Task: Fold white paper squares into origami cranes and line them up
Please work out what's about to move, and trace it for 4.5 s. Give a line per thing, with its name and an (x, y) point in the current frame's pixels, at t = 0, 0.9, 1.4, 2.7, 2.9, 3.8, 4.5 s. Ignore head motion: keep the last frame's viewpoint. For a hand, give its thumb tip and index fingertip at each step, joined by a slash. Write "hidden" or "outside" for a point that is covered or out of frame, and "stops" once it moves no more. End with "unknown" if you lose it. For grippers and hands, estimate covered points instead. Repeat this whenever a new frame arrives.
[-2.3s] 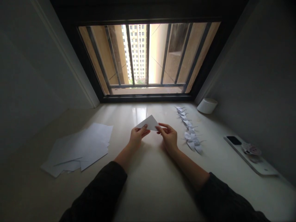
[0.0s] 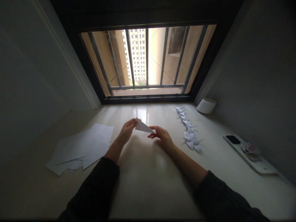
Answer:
left hand: (137, 120)/(140, 121) (134, 128)/(132, 126) (134, 127)/(135, 125) (138, 127)/(136, 121) (139, 127)/(137, 122) (138, 127)/(136, 123) (142, 129)/(141, 125)
right hand: (156, 128)/(149, 128) (153, 130)/(152, 127) (151, 131)/(151, 129) (155, 128)/(155, 128) (152, 130)/(153, 130) (152, 131)/(152, 126) (153, 131)/(151, 126)

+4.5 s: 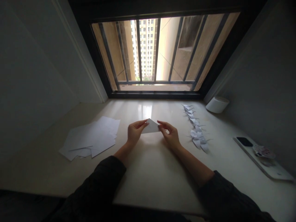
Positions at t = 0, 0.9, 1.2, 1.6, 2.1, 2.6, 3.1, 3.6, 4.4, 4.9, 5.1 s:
white origami paper square: (151, 126) (152, 130) (151, 132) (152, 133) (152, 129) (158, 128) (151, 125) (155, 123) (156, 124) (155, 124) (154, 125)
left hand: (149, 124)/(148, 120) (151, 127)/(151, 123) (151, 126)/(151, 125) (151, 127)/(151, 127) (149, 124)/(149, 124) (152, 125)/(153, 125) (145, 121)/(146, 122) (156, 130)/(156, 130) (156, 131)/(156, 131) (154, 130)/(154, 130) (152, 129)/(150, 131)
right hand: (159, 127)/(158, 122) (157, 129)/(156, 124) (157, 129)/(155, 124) (157, 129)/(155, 125) (157, 127)/(163, 116) (156, 128)/(154, 127) (154, 129)/(154, 132) (158, 127)/(158, 131) (170, 121)/(168, 125) (180, 119)/(172, 120) (165, 122)/(165, 118)

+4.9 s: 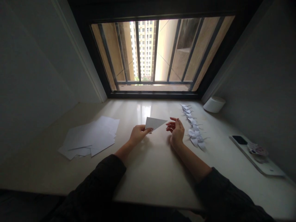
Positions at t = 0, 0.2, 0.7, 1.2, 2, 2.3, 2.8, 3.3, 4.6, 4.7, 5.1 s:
left hand: (153, 129)/(153, 130) (150, 128)/(148, 130) (147, 122)/(139, 113) (148, 123)/(149, 123) (135, 116)/(138, 120) (135, 117)/(138, 120) (136, 115)/(137, 114) (145, 121)/(145, 118) (142, 119)/(142, 123) stops
right hand: (178, 119)/(170, 119) (163, 122)/(164, 117) (157, 126)/(156, 129) (153, 129)/(153, 133) (152, 129)/(153, 134) (153, 129)/(154, 134) (152, 130)/(153, 134) (153, 130)/(156, 119) (157, 125)/(157, 124) (157, 125)/(157, 126) (161, 123)/(160, 125)

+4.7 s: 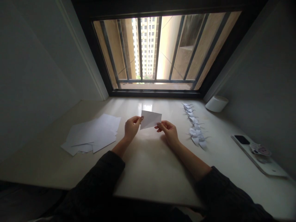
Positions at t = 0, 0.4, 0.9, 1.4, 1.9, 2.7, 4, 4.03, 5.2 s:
white origami paper square: (150, 119) (153, 116) (152, 117) (153, 119) (154, 119) (153, 120) (157, 119) (156, 118) (154, 117)
left hand: (143, 117)/(143, 122) (145, 118)/(145, 122) (144, 117)/(143, 120) (146, 120)/(141, 115) (146, 119)/(144, 117) (146, 119)/(143, 118) (152, 124)/(150, 124) (151, 124)/(150, 124) (148, 120)/(147, 121)
right hand: (158, 124)/(158, 124) (162, 121)/(161, 123) (161, 122)/(163, 127) (161, 122)/(166, 122) (162, 122)/(166, 121) (162, 122)/(167, 122) (166, 119)/(171, 117) (165, 120)/(168, 118) (163, 121)/(164, 125)

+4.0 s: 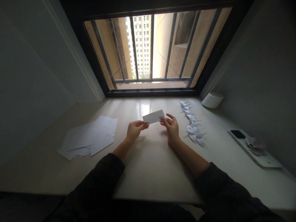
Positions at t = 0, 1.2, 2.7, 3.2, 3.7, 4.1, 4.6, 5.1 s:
white origami paper square: (153, 117) (151, 117) (148, 120) (147, 120) (153, 118) (148, 122) (147, 122) (151, 128)
left hand: (148, 124)/(148, 123) (145, 120)/(144, 121) (150, 123)/(149, 124) (140, 117)/(144, 121) (126, 114)/(134, 114) (145, 122)/(145, 114) (145, 123)/(147, 119) (150, 128)/(150, 129)
right hand: (162, 119)/(165, 116) (160, 120)/(161, 124) (153, 126)/(155, 131) (152, 125)/(154, 131) (157, 122)/(160, 129) (152, 127)/(156, 131) (152, 127)/(156, 131) (154, 125)/(155, 121)

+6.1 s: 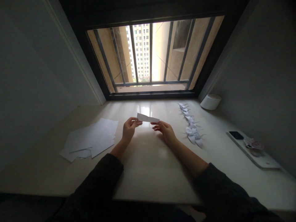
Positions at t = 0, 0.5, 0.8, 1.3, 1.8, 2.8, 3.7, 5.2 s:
left hand: (139, 119)/(139, 120) (142, 121)/(140, 124) (143, 122)/(140, 120) (143, 122)/(141, 119) (143, 122)/(141, 120) (143, 122)/(141, 120) (147, 124)/(145, 124) (141, 120)/(139, 117)
right hand: (159, 122)/(153, 123) (158, 122)/(158, 125) (157, 123)/(158, 122) (159, 122)/(162, 122) (159, 122)/(159, 121) (160, 121)/(159, 122) (157, 122)/(156, 122) (158, 122)/(156, 125)

